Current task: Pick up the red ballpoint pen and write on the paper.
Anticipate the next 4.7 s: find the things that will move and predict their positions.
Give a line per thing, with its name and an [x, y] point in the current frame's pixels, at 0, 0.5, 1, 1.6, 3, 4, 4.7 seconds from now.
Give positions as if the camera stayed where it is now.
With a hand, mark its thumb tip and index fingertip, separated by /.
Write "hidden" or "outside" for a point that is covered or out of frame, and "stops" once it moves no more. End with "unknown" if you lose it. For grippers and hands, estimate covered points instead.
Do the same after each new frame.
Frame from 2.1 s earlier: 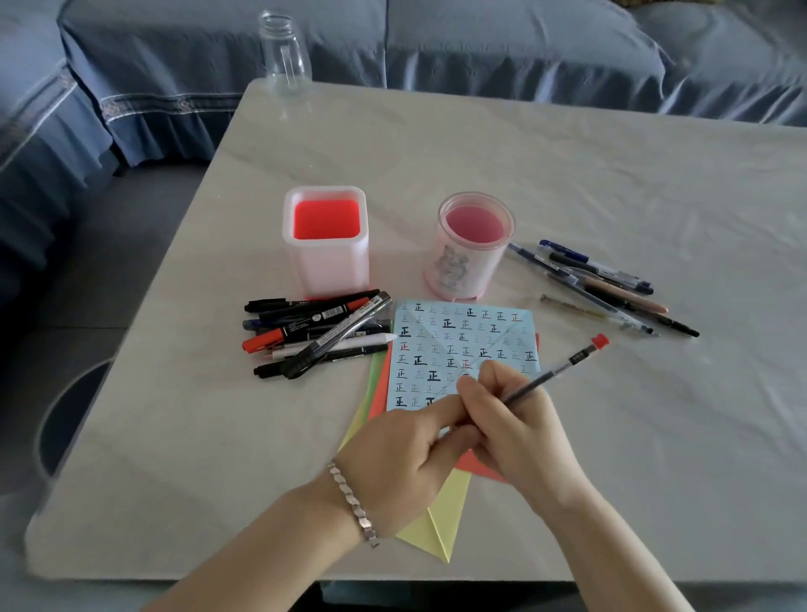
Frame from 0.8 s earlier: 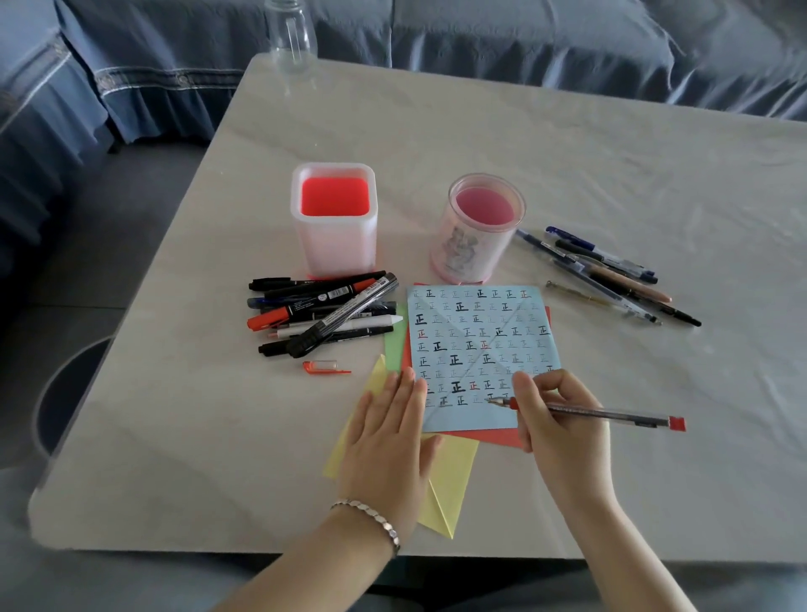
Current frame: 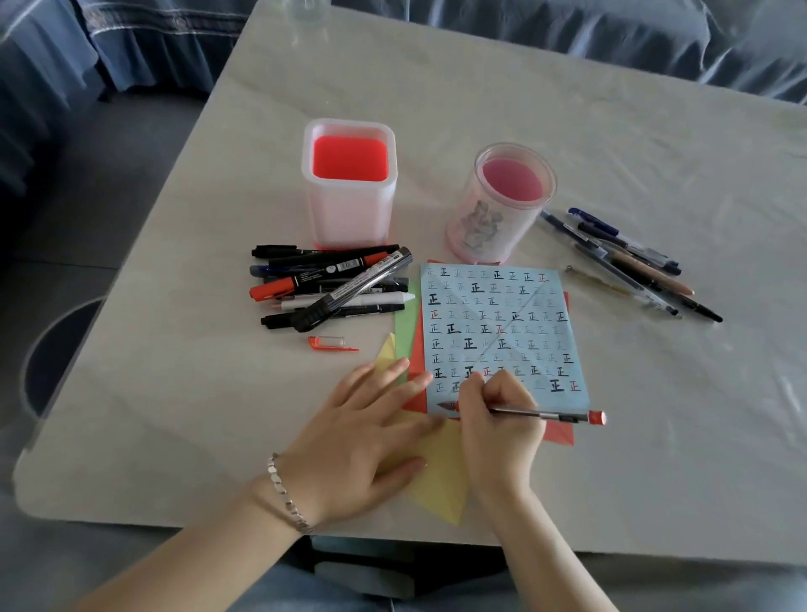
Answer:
red ballpoint pen: [522, 411] [518, 414] [517, 412] [519, 412] [539, 417] [602, 396] [603, 401]
red-clipped pen cap: [333, 343] [333, 343] [333, 343] [333, 343] [333, 343] [407, 368] [461, 393]
left hand: [423, 455]/[439, 421] [422, 457]/[436, 421] [422, 456]/[436, 422] [422, 455]/[436, 421] [421, 457]/[435, 423] [410, 376]/[415, 368] [462, 395]/[481, 401]
right hand: [471, 369]/[492, 416] [469, 376]/[486, 418] [472, 375]/[490, 415] [470, 382]/[492, 417] [483, 384]/[502, 420] [562, 334]/[493, 362] [531, 343]/[503, 389]

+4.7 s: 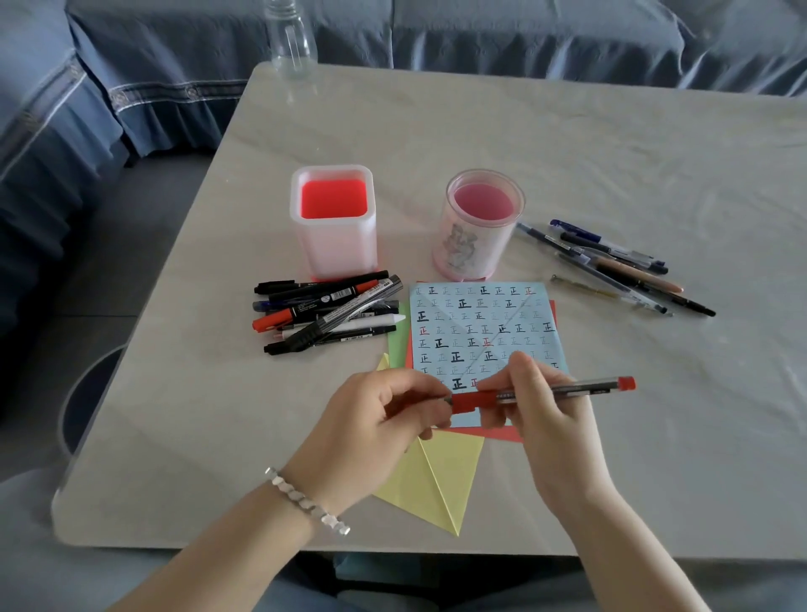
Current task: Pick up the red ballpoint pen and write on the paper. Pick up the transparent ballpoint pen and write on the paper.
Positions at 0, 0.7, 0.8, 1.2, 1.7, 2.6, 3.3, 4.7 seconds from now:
red ballpoint pen: [536, 394] [342, 349] [342, 346] [346, 357] stops
red-clipped pen cap: [441, 403] [343, 383] [333, 381] [291, 372] stops
transparent ballpoint pen: [595, 291] [595, 291] [595, 291] [586, 289] [584, 307] [550, 363] [587, 394] [516, 413]
translucent gray pen cap: [566, 283] [566, 283] [566, 283] [565, 283] [561, 298] [462, 397] hidden [354, 387]
red paper sheet: [496, 434] [496, 434] [496, 434] [535, 436] [537, 436] [500, 429] stops
left hand: [445, 405]/[459, 408] [297, 361]/[292, 357] [306, 372]/[307, 351] [479, 415]/[461, 326] [477, 392]/[445, 353] [501, 377]/[475, 398] [377, 383]/[371, 374] [427, 459]/[443, 430]
right hand: [507, 351]/[481, 395] [491, 365]/[485, 367] [505, 360]/[500, 361] [601, 305]/[586, 292] [585, 305]/[572, 296] [493, 334]/[513, 378] [538, 361]/[539, 377] [466, 379]/[476, 424]

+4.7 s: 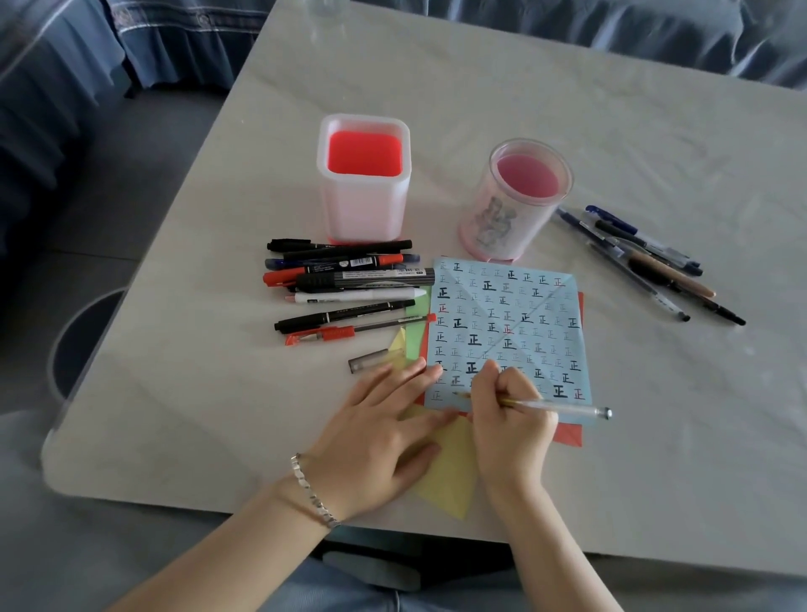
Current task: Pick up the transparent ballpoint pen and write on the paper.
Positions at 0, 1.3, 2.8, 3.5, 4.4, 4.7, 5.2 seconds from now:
transparent ballpoint pen: [533, 404] [539, 425] [613, 402] [583, 387] [532, 363] [355, 311] outside
translucent gray pen cap: [368, 361] [368, 361] [374, 365] [439, 381] [447, 380] [288, 340] outside
left hand: [437, 441]/[454, 413] [433, 441]/[450, 411] [368, 377]/[368, 368] [436, 397]/[437, 389] [446, 356]/[439, 393] [329, 332]/[335, 323] outside
right hand: [486, 365]/[491, 411] [476, 409]/[467, 405] [590, 360]/[547, 375] [580, 349]/[540, 377] [513, 311]/[482, 370] [379, 270]/[347, 330] [258, 299]/[242, 330]

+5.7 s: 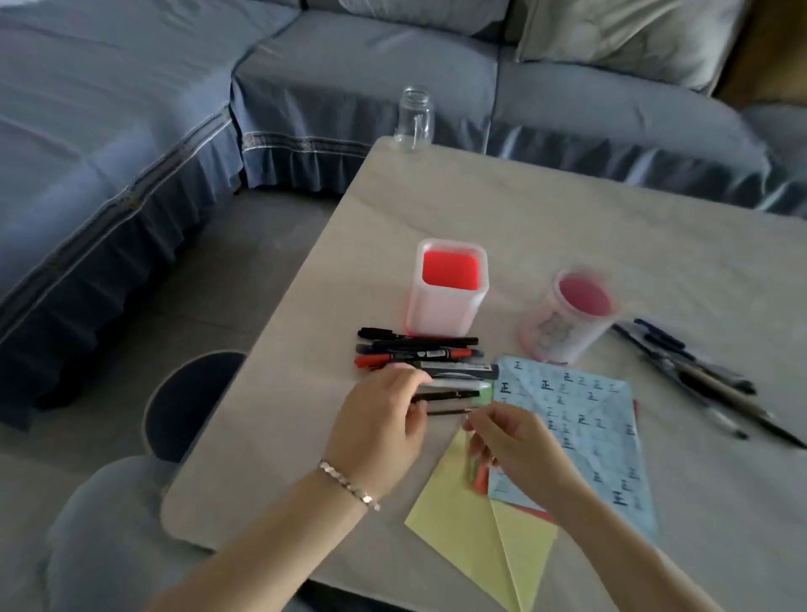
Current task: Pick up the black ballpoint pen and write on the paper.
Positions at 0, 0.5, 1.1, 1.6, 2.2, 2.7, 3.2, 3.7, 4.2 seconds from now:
black ballpoint pen: [702, 400] [702, 400] [724, 401] [694, 456] [756, 495] [747, 526] [684, 520] [614, 504] [607, 503]
clear pen cap: hidden hidden [659, 355] hidden hidden hidden [440, 432] stops
red paper sheet: [533, 512] [533, 512] [581, 539] [641, 549] stops
left hand: [419, 402]/[428, 387] [526, 484]/[500, 443] [531, 485]/[517, 433] [588, 455]/[584, 445] [632, 511]/[633, 515] [450, 433]/[451, 433] [508, 552]/[519, 510] stops
right hand: [470, 414]/[463, 436] [706, 415]/[700, 402] [731, 428]/[723, 435] [668, 441]/[683, 450] [631, 445]/[637, 499] [657, 467]/[647, 486] [592, 457]/[585, 498] [557, 466]/[561, 517] [555, 465]/[560, 515]

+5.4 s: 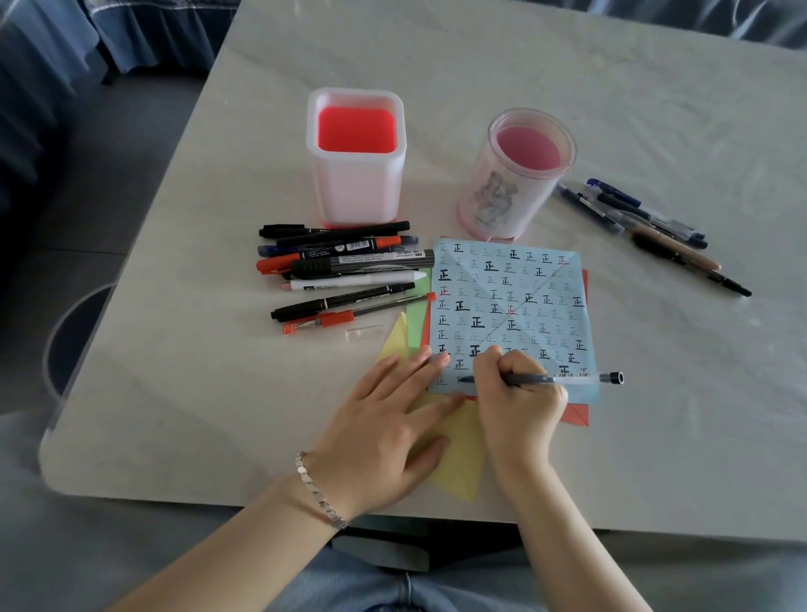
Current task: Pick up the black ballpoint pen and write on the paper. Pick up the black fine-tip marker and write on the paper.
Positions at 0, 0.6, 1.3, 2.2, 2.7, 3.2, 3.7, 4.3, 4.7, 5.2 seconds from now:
black ballpoint pen: [541, 379] [546, 380] [611, 370] [597, 379] [731, 360] [556, 300] [365, 249] [353, 248] stops
clear pen cap: [363, 333] [363, 333] hidden [489, 381] hidden hidden hidden hidden hidden hidden
black fine-tip marker: [691, 265] [691, 265] [691, 265] [691, 265] [691, 265] [691, 265] [682, 276] [611, 325] [596, 331] [606, 366]
black marker cap: [652, 246] [652, 246] [652, 246] [652, 246] [652, 246] [652, 246] [645, 259] [538, 324] [526, 355] [453, 334]
left hand: [448, 433]/[458, 395] [448, 434]/[458, 396] [366, 354]/[366, 333] [514, 388]/[532, 380] [600, 381]/[603, 390] [508, 298]/[505, 304] [317, 274]/[317, 258] [540, 322]/[526, 314] [538, 359]/[554, 364] [562, 379]/[563, 408]
right hand: [492, 350]/[500, 397] [500, 355]/[505, 398] [540, 328]/[540, 362] [568, 334]/[546, 371] [660, 323]/[674, 374] [606, 287]/[594, 295] [664, 274]/[660, 254] [563, 319]/[540, 310] [567, 306]/[567, 338] [538, 354]/[585, 386]

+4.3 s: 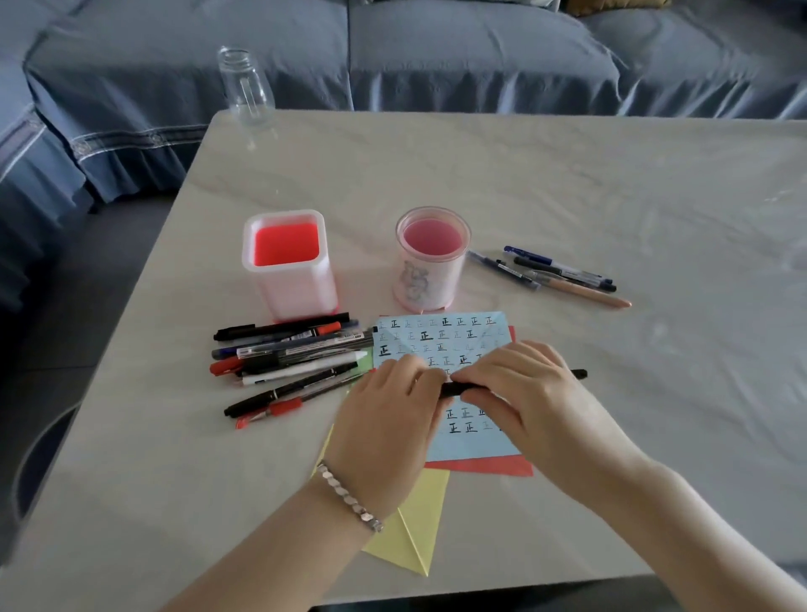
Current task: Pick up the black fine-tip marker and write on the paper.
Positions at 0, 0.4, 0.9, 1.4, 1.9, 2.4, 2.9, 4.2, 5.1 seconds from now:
black fine-tip marker: [504, 382] [491, 389] [500, 420] [550, 420] [523, 435] [486, 448] [484, 446] [486, 446] [502, 447]
black marker cap: [448, 389] [437, 420] [385, 407] [349, 398] [329, 399] stops
left hand: [448, 388]/[441, 380] [451, 421]/[468, 423] [466, 438]/[474, 465] [341, 418]/[339, 400] [417, 498]/[430, 455] [409, 487]/[421, 470] stops
right hand: [461, 383]/[449, 376] [459, 372]/[470, 399] [449, 417]/[483, 442] [508, 393]/[523, 405] [470, 390]/[466, 411] [449, 413]/[463, 454] [445, 413]/[458, 456] [448, 420]/[460, 458] [461, 415]/[468, 455]

